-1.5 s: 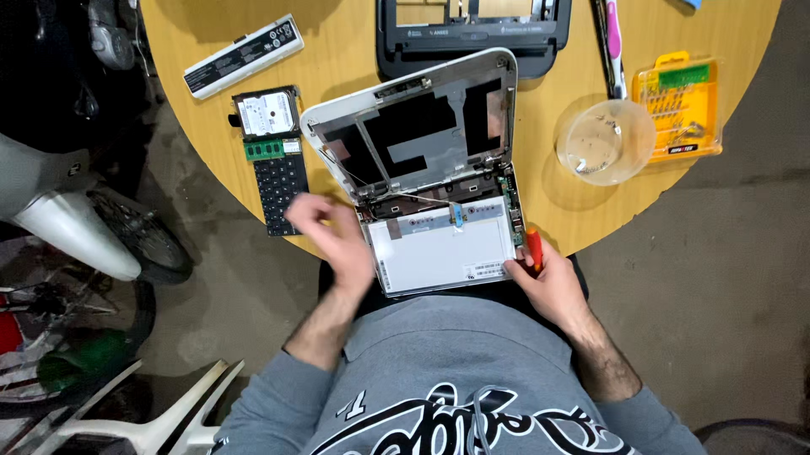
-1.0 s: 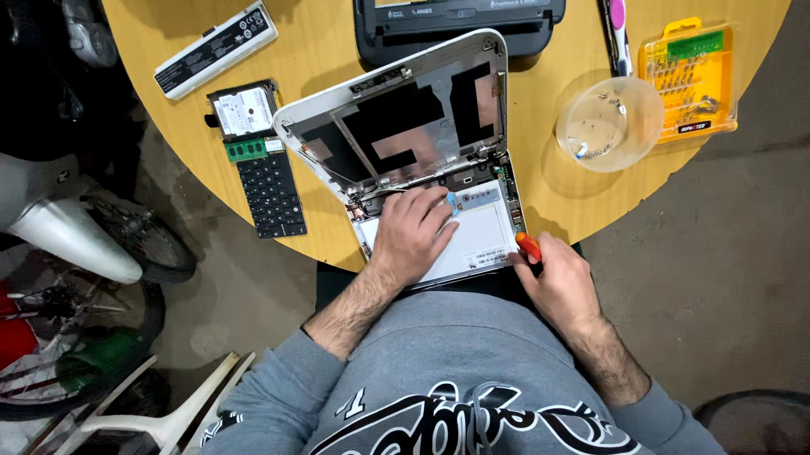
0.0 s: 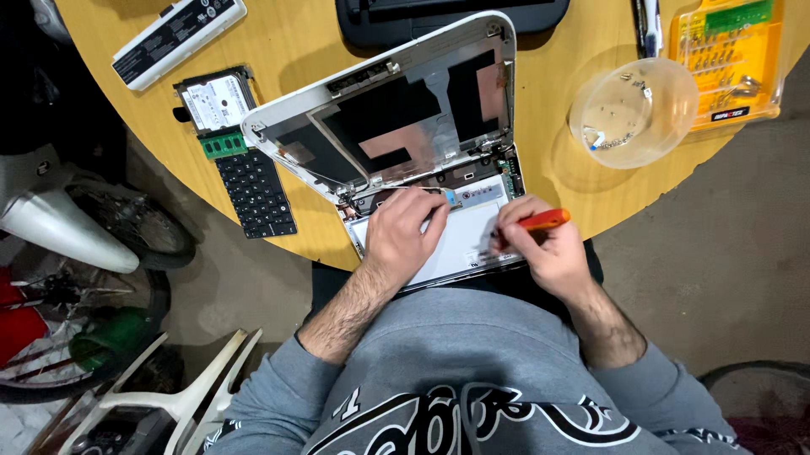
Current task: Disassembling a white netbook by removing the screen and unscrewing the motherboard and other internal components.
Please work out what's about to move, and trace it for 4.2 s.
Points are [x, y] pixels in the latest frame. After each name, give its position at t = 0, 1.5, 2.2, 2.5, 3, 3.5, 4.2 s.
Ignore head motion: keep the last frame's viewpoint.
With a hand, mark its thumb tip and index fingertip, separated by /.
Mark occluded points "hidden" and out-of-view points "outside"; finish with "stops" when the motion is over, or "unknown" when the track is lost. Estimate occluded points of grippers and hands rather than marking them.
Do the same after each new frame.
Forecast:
red-orange screwdriver: [538, 222] [491, 235] [491, 236] [491, 236] [503, 232] stops
right hand: [500, 225]/[502, 235] [459, 223]/[463, 225] [458, 222]/[464, 227] [457, 223]/[462, 227] [465, 225]/[476, 226] [471, 214]/[479, 220] [470, 213]/[476, 221]

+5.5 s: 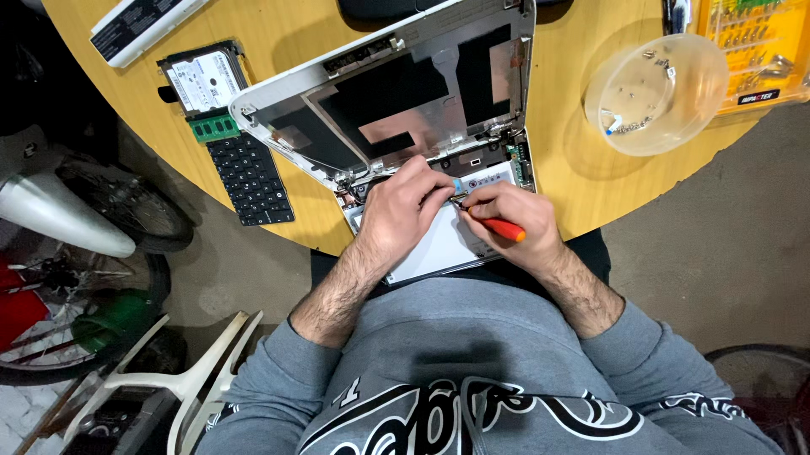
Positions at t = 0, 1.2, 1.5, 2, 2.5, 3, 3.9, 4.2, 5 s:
red-orange screwdriver: [499, 226] [514, 222] [512, 223] [512, 224] [512, 225] [513, 225] [501, 229] [535, 228] [535, 229]
left hand: [451, 189]/[451, 188] [451, 190]/[452, 187] [451, 191]/[452, 188] [451, 192]/[451, 189] [451, 191]/[452, 188] [452, 190]/[452, 188] [450, 186]/[451, 185] [446, 188]/[446, 185] [432, 218]/[423, 196]
right hand: [461, 212]/[467, 215] [475, 204]/[486, 212] [475, 202]/[485, 211] [475, 203]/[485, 212] [474, 203]/[485, 212] [475, 202]/[484, 212] [465, 212]/[471, 217] [485, 219]/[499, 219] [525, 235]/[528, 215]

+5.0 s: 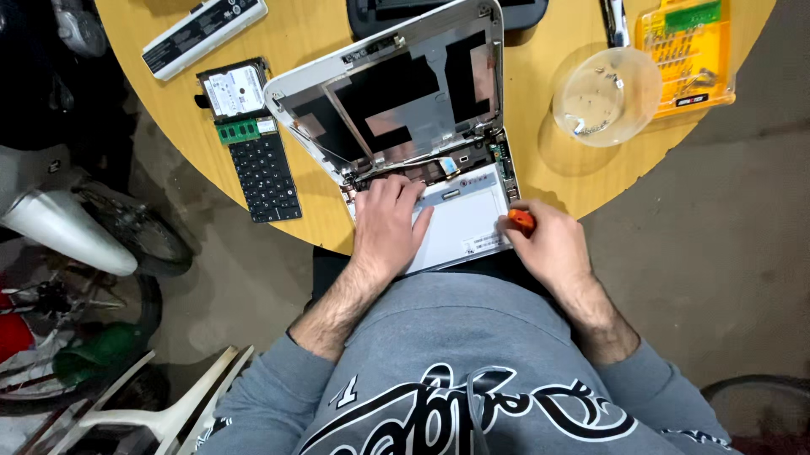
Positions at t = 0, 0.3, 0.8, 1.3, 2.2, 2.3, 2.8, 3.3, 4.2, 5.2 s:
red-orange screwdriver: [520, 220] [526, 216] [520, 200] [522, 211] [565, 197] [568, 204] [581, 214] [612, 162] outside outside
LCD screen panel: [439, 224] [444, 232] [442, 235] [442, 234] [466, 274] [455, 256] [443, 229] [439, 159] outside outside
left hand: [428, 209]/[420, 188] [443, 209]/[426, 202] [447, 209]/[426, 213] [437, 199]/[423, 204] [382, 325]/[411, 312] [375, 290]/[393, 282] [355, 243]/[359, 232] [320, 169]/[320, 155] outside outside
right hand: [511, 225]/[513, 209] [497, 221]/[523, 223] [496, 200]/[515, 215] [494, 209]/[519, 224] [540, 207]/[537, 211] [548, 205]/[537, 208] [535, 217]/[539, 199] [565, 160]/[575, 124] outside outside

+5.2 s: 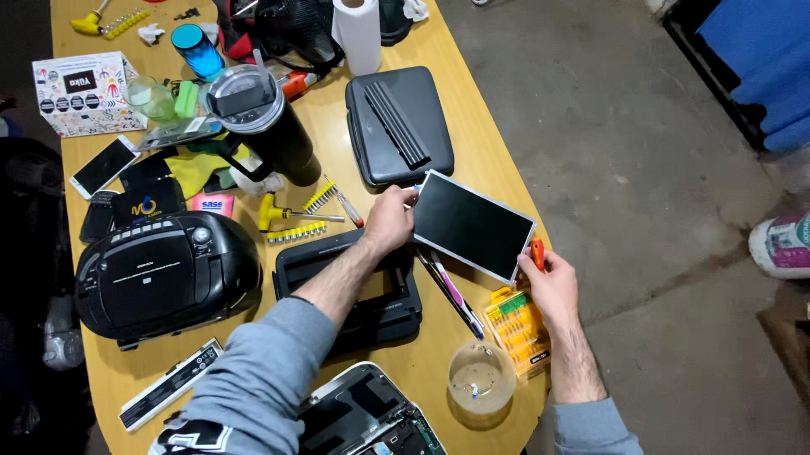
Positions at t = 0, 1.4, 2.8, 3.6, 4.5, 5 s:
red-orange screwdriver: [538, 254] [487, 411] [471, 454] outside outside outside
LCD screen panel: [471, 226] [416, 349] stops
left hand: [408, 209]/[420, 194] outside outside outside outside outside
right hand: [512, 261]/[518, 257] [466, 403]/[464, 400] outside/[461, 453] outside/[464, 449] outside outside

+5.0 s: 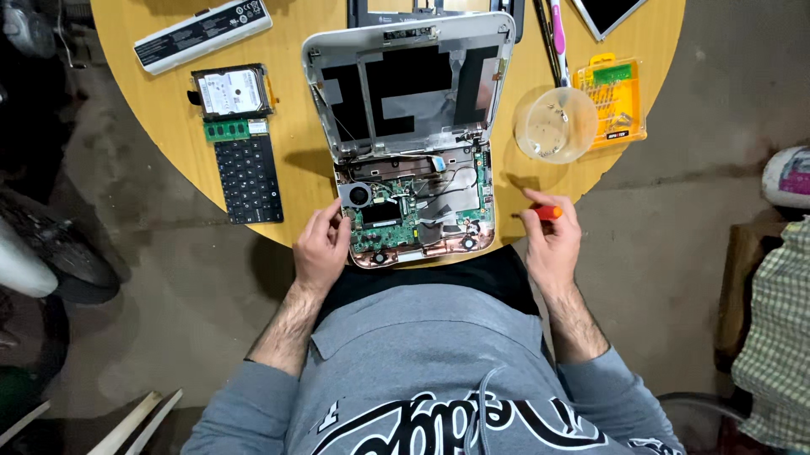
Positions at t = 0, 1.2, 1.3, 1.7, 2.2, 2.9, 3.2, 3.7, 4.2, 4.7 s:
red-orange screwdriver: [543, 212] [508, 147] stops
right hand: [526, 206]/[526, 191] [496, 150]/[519, 144] [497, 149]/[518, 143] [503, 144]/[519, 136] [503, 147]/[512, 129] [502, 151]/[513, 130] [504, 150]/[508, 137] [500, 154]/[511, 136] [508, 149]/[512, 133] [510, 152]/[513, 125]

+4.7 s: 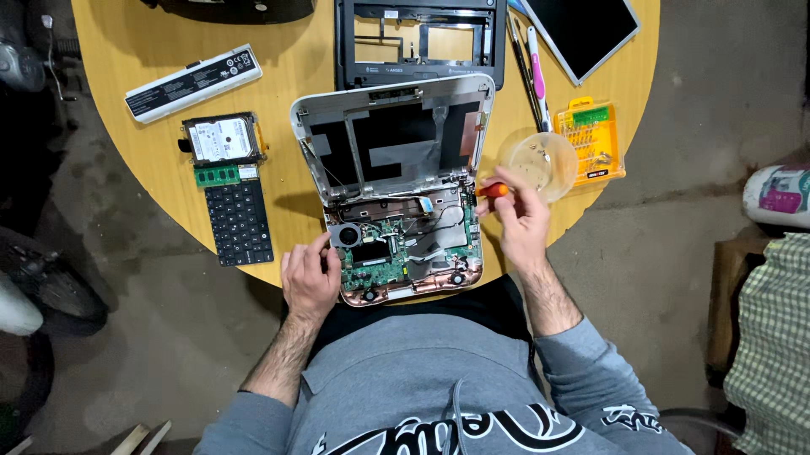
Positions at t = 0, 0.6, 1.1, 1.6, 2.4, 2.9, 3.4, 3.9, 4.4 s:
red-orange screwdriver: [494, 191] [491, 188] [494, 183] [516, 184] [588, 160] [582, 160] [590, 159] [492, 263] [484, 268]
right hand: [494, 196]/[496, 171] [483, 192]/[494, 177] [490, 191]/[492, 164] [528, 186]/[529, 162] [554, 167]/[572, 160] [551, 163]/[571, 159] [559, 164]/[574, 159] [480, 260]/[485, 254] [469, 266]/[478, 262]

